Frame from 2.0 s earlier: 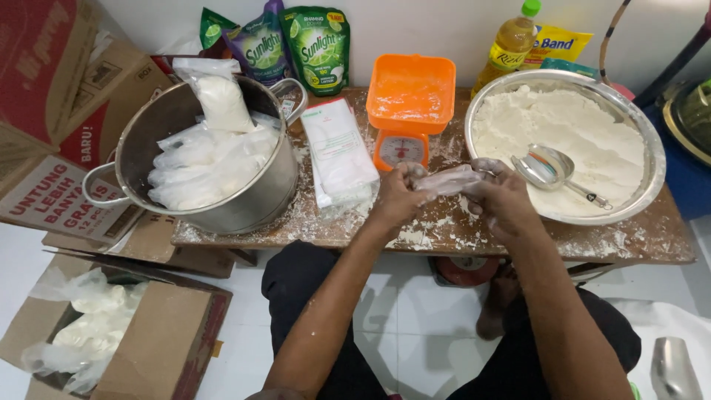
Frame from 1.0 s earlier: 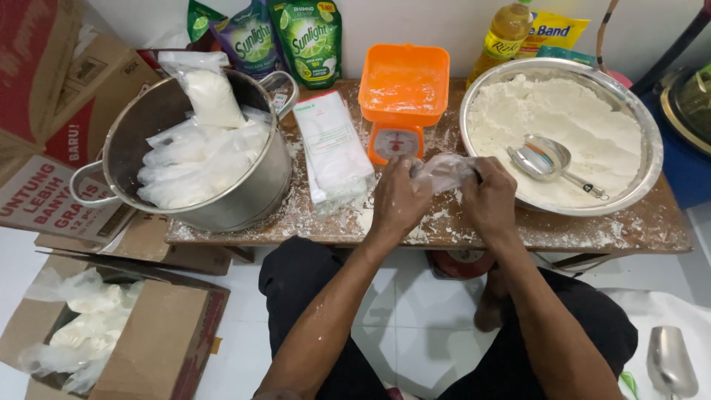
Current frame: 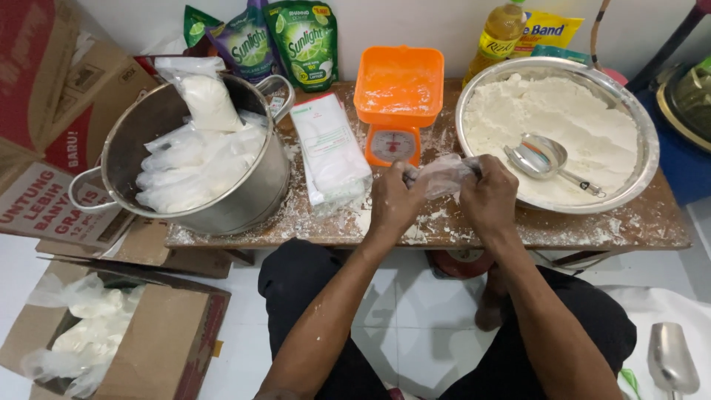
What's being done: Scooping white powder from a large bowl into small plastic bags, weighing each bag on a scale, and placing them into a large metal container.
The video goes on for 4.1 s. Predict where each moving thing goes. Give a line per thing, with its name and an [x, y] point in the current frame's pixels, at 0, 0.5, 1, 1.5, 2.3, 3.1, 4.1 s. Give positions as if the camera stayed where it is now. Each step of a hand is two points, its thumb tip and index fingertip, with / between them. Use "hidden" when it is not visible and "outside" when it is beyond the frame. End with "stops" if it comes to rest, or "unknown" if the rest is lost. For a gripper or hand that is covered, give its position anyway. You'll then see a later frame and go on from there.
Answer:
small clear plastic bag: [444, 177] [436, 176] [433, 175] [435, 189] [445, 186] [445, 206] [442, 186]
left hand: [433, 180]/[418, 181] [416, 164]/[416, 167] [416, 171]/[415, 169] [427, 183]/[427, 178] [441, 176]/[422, 197] [438, 187]/[435, 192] [420, 170]/[413, 195]
right hand: [472, 177]/[466, 170] [463, 181]/[465, 174] [457, 171]/[457, 173] [461, 174]/[460, 167] [455, 181]/[453, 175] [451, 187]/[449, 180] [455, 184]/[457, 186]

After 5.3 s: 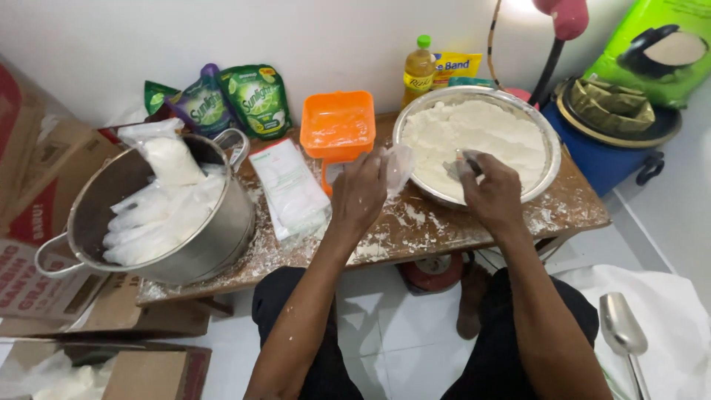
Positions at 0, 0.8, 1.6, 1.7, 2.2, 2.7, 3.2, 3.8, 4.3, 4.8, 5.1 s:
small clear plastic bag: [398, 169] [444, 127] [442, 129] [432, 125] [430, 122] [430, 126] [430, 127] [432, 123] [430, 125] [429, 115] [436, 119]
metal flour scoop: [467, 166] [468, 170] [462, 162] [467, 153] [474, 136] [461, 140] [448, 141] [474, 149] [463, 155] [486, 138] [503, 137]
left hand: [386, 156]/[382, 154] [431, 117]/[428, 128] [428, 113]/[421, 131] [416, 107]/[412, 123] [414, 108]/[411, 121] [412, 112]/[408, 128] [413, 111]/[409, 131] [417, 109]/[411, 127] [418, 109]/[408, 128] [412, 102]/[413, 114] [422, 107]/[418, 124]
right hand: [463, 163]/[464, 153] [499, 152]/[504, 148] [489, 168]/[489, 166] [494, 158]/[494, 157] [510, 147]/[506, 150] [497, 148]/[490, 153] [481, 147]/[473, 158] [505, 148]/[502, 155] [493, 163]/[491, 162] [514, 153]/[511, 149] [536, 153]/[531, 149]

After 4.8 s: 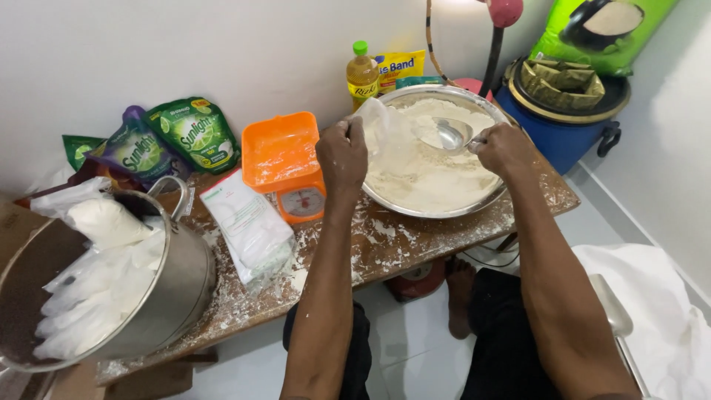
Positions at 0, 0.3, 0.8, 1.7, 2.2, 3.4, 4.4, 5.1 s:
small clear plastic bag: [378, 130] [386, 133] [415, 149] [447, 152] [452, 152] [425, 135] [423, 136] [433, 153]
metal flour scoop: [447, 136] [463, 132] [492, 131] [478, 155] [461, 145] [500, 146] [448, 181] [437, 177]
left hand: [356, 119]/[361, 130] [368, 123]/[368, 140] [399, 137]/[397, 158] [431, 139]/[429, 154] [434, 141]/[435, 150] [406, 118]/[411, 144] [404, 118]/[411, 121] [433, 124]/[436, 125]
right hand: [476, 150]/[472, 146] [498, 147]/[493, 143] [536, 154]/[530, 147] [523, 160]/[527, 175] [485, 117]/[484, 131] [534, 142]/[548, 155] [477, 183]/[476, 184] [446, 134]/[444, 131]

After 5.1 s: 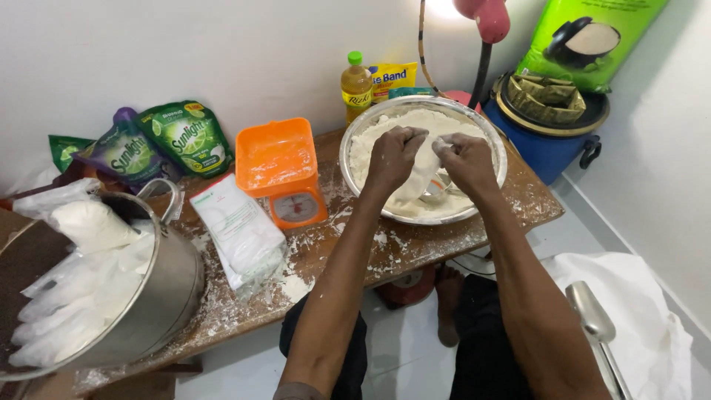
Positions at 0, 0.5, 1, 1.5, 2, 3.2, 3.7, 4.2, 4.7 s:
small clear plastic bag: [423, 162] [422, 149] [429, 144] [401, 137] [347, 115] [256, 139] [257, 138] [265, 140] [262, 145]
left hand: [423, 135]/[426, 136] [405, 149]/[404, 139] [411, 127]/[410, 128] [380, 108]/[376, 104] [325, 89]/[326, 82] [231, 118]/[235, 120] [234, 122]/[233, 122] [240, 124]/[242, 127] [232, 124]/[231, 119]
right hand: [436, 144]/[433, 141] [442, 135]/[435, 142] [453, 130]/[447, 135] [432, 117]/[425, 124] [377, 92]/[374, 104] [278, 116]/[281, 123] [271, 128]/[288, 127] [286, 142]/[291, 131] [284, 139]/[282, 142]

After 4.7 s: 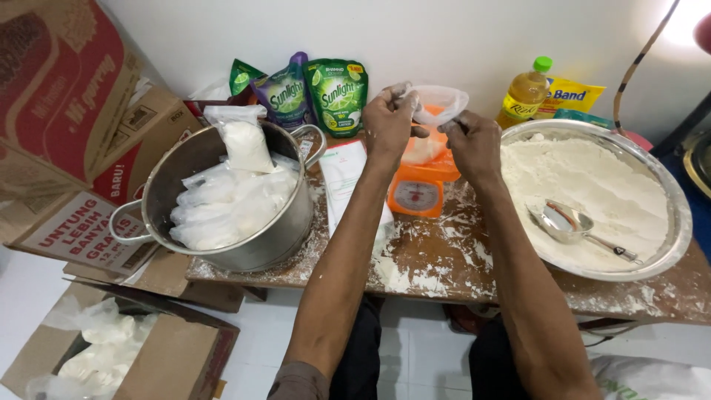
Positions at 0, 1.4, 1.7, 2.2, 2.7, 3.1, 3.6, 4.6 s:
small clear plastic bag: [429, 124] [419, 127] [419, 127] [419, 127] [419, 127] [424, 124] [427, 114] [556, 142]
left hand: [414, 96]/[409, 90] [332, 117]/[349, 126] [323, 119]/[340, 130] [355, 121]/[365, 129] [397, 94]/[375, 88] [411, 97]/[399, 104] [403, 96]/[410, 88] [542, 115]/[546, 115]
right hand: [447, 125]/[442, 127] [515, 152]/[518, 139] [547, 155]/[550, 146] [516, 146]/[520, 133] [472, 100]/[466, 102] [447, 101]/[440, 119] [452, 98]/[445, 113] [596, 122]/[582, 138]

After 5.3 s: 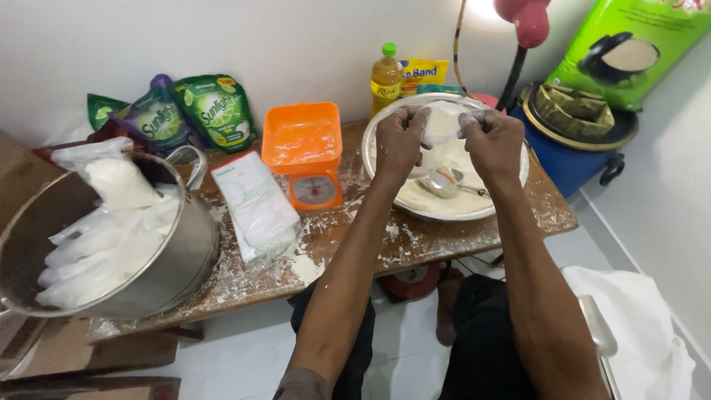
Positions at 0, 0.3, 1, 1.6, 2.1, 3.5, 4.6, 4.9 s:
small clear plastic bag: [440, 138] [456, 147] [439, 140] [423, 139] [425, 143] [436, 143] [466, 155] [468, 155]
metal flour scoop: [442, 182] [442, 182] [444, 182] [463, 174] [466, 187] [500, 165] [505, 154] [487, 143]
left hand: [427, 110]/[429, 118] [449, 123]/[446, 129] [427, 117]/[425, 127] [413, 108]/[416, 119] [416, 114]/[417, 123] [424, 106]/[418, 136] [460, 131]/[455, 160] [460, 133]/[448, 162]
right hand: [466, 118]/[462, 127] [486, 129]/[482, 131] [471, 189]/[470, 189] [495, 169]/[491, 182] [500, 168]/[493, 179] [550, 176]/[534, 181] [547, 163]/[552, 188] [526, 132]/[531, 150]

